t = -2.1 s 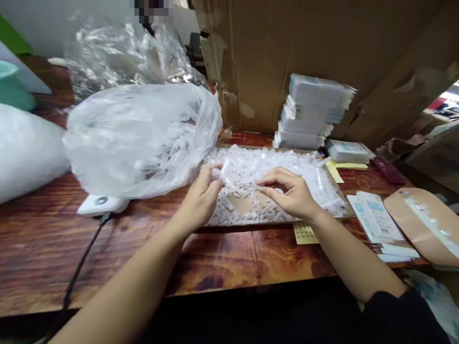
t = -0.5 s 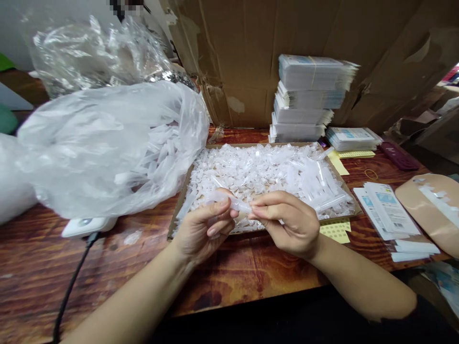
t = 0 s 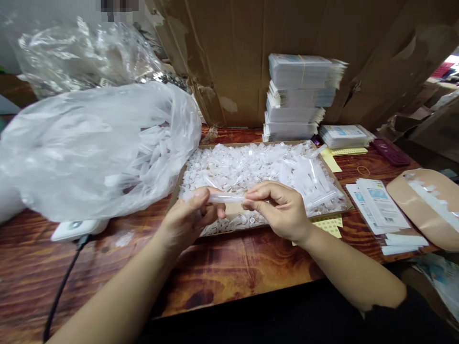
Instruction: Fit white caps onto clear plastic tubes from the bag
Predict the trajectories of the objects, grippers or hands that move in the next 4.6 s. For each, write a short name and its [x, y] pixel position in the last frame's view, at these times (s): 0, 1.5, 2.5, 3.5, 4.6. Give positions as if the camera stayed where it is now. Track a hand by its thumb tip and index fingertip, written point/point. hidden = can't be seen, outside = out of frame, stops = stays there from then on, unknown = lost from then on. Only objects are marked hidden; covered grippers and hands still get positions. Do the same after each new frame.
clear plastic tube: [225, 199] [213, 194] [227, 198] [231, 207] hidden
clear plastic tube: [188, 196] [197, 198] [208, 201] [210, 227] [201, 190]
left hand: [216, 194]/[221, 206] [223, 195]/[211, 196] [233, 200]/[221, 203] [232, 212]/[219, 208] [208, 185]/[206, 189]
right hand: [242, 204]/[245, 208] [253, 188]/[245, 187] [239, 193]/[252, 200] [234, 197]/[244, 206] [225, 191]/[224, 195]

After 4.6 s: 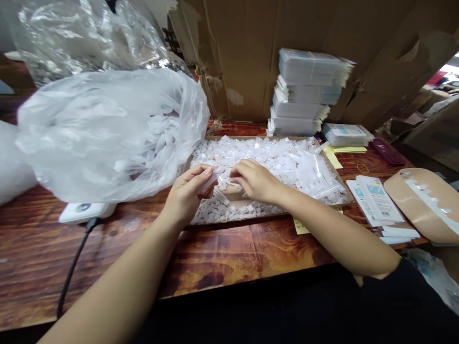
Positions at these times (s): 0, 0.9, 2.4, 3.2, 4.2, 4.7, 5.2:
clear plastic tube: [214, 176] [247, 196] [244, 191] [247, 197] hidden hidden hidden
clear plastic tube: hidden hidden hidden hidden [220, 194] [225, 191] [198, 162]
left hand: [221, 171]/[218, 176] [244, 195]/[233, 202] [242, 193]/[231, 197] [245, 205]/[236, 213] [212, 203]/[226, 192] [222, 195]/[220, 197] [202, 163]/[203, 166]
right hand: [234, 180]/[233, 184] [253, 196]/[257, 201] [242, 186]/[252, 199] [240, 187]/[258, 203] [233, 191]/[226, 194] [248, 187]/[240, 186] [229, 187]/[226, 193]

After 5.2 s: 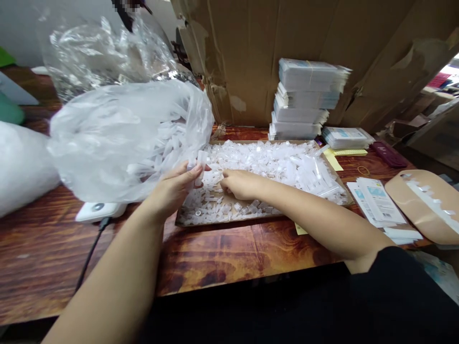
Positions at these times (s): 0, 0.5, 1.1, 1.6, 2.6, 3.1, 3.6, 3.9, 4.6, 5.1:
clear plastic tube: [201, 164] [217, 177] [239, 188] [240, 192] [223, 180] [233, 185] [240, 186] [241, 186] [288, 149] hidden
clear plastic tube: [198, 178] [200, 173] [215, 182] [218, 188] [210, 178] [215, 183] [215, 185] [217, 184] [200, 179] [214, 171]
left hand: [205, 165]/[206, 168] [226, 177]/[225, 178] [240, 190]/[234, 189] [243, 193]/[234, 193] [236, 183]/[224, 182] [244, 188]/[229, 188] [241, 186]/[226, 187] [245, 190]/[228, 192] [217, 175]/[201, 177] [226, 174]/[222, 174]
right hand: [231, 188]/[227, 194] [246, 185]/[239, 187] [254, 195]/[251, 194] [254, 196]/[258, 202] [248, 180]/[247, 178] [244, 182]/[245, 194] [243, 187]/[248, 193] [242, 184]/[247, 196] [280, 155]/[278, 152] [242, 182]/[240, 186]

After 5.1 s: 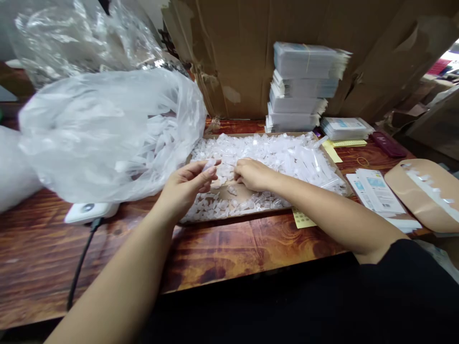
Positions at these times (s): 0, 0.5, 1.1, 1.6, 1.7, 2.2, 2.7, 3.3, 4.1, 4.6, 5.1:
clear plastic tube: [209, 167] [224, 178] [235, 193] [174, 165] [179, 165] [231, 178] [240, 183] [241, 183] [324, 120] hidden hidden
left hand: [221, 170]/[218, 169] [229, 178]/[231, 183] [235, 191]/[232, 193] [193, 159]/[185, 164] [191, 159]/[183, 161] [227, 178]/[224, 185] [234, 185]/[232, 188] [236, 185]/[233, 188] [210, 173]/[196, 169] [194, 179]/[184, 183] [194, 182]/[189, 180]
right hand: [239, 178]/[237, 182] [233, 174]/[238, 176] [242, 192]/[253, 196] [232, 184]/[234, 184] [231, 189]/[230, 190] [251, 175]/[246, 174] [247, 181]/[243, 186] [243, 184]/[245, 185] [323, 131]/[320, 135] [314, 135]/[322, 134] [315, 146]/[313, 143]

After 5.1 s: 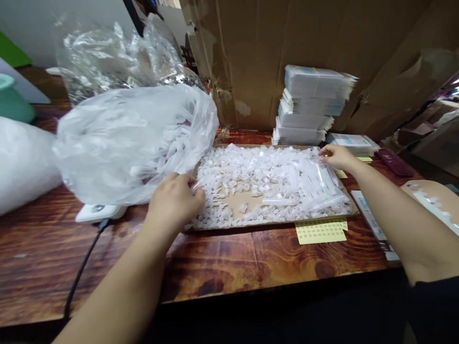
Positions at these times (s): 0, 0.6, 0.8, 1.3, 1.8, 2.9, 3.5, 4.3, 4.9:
clear plastic tube: hidden [198, 173] [206, 173] [236, 189] [240, 200] [235, 188] [249, 195] [248, 200] [332, 154]
left hand: [200, 190]/[196, 187] [203, 173]/[199, 172] [216, 174]/[208, 172] [241, 195]/[236, 192] [246, 203]/[242, 203] [235, 192]/[224, 191] [242, 202]/[237, 203] [241, 211]/[244, 219] [209, 185]/[206, 184]
right hand: [320, 160]/[318, 157] [235, 193]/[235, 201] [234, 193]/[234, 198] [244, 187]/[245, 185] [250, 198]/[252, 200] [252, 185]/[248, 184] [244, 196]/[254, 201] [243, 194]/[254, 205] [339, 157]/[340, 166]

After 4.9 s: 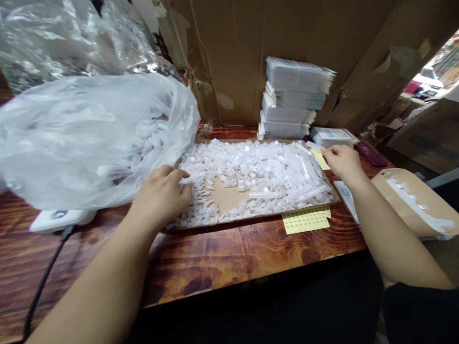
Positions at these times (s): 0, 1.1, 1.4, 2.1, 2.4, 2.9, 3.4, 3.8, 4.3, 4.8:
clear plastic tube: hidden hidden hidden hidden [170, 158] [235, 176] [245, 185] [242, 192] [247, 198] [197, 181]
small white cap: hidden hidden hidden [252, 173] [257, 177] [260, 173] [261, 179] [255, 191] [259, 196] hidden
left hand: [191, 182]/[188, 182] [167, 168]/[156, 158] [164, 167]/[158, 158] [162, 145]/[153, 134] [181, 150]/[174, 131] [241, 175]/[227, 186] [249, 189]/[243, 192] [249, 193]/[244, 196] [253, 200]/[254, 201] [208, 162]/[207, 173]
right hand: [322, 149]/[323, 159] [207, 201]/[205, 210] [224, 198]/[221, 200] [256, 176]/[251, 178] [258, 182]/[254, 183] [261, 179]/[257, 177] [260, 184]/[260, 182] [254, 195]/[254, 193] [257, 199]/[263, 207] [245, 198]/[235, 203]

